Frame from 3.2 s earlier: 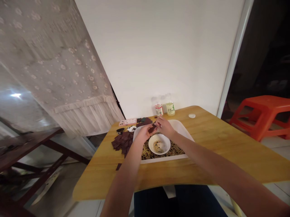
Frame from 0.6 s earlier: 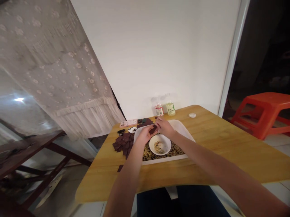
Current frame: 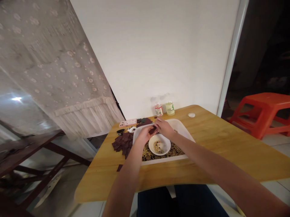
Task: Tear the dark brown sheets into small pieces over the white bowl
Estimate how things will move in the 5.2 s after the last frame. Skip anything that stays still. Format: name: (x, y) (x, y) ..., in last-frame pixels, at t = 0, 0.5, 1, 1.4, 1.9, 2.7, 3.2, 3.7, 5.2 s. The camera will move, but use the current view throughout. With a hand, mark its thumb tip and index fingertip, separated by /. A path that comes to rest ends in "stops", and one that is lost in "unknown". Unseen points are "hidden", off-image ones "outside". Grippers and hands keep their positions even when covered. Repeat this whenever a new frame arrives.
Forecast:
dark brown sheet: (153, 130) (152, 128) (154, 124) (156, 126) (154, 128) stops
right hand: (158, 125)/(158, 128) (162, 120)/(164, 123) (159, 123)/(161, 124) (159, 122)/(161, 124) (157, 122)/(159, 124) (157, 124)/(158, 122) (158, 124)/(159, 124) stops

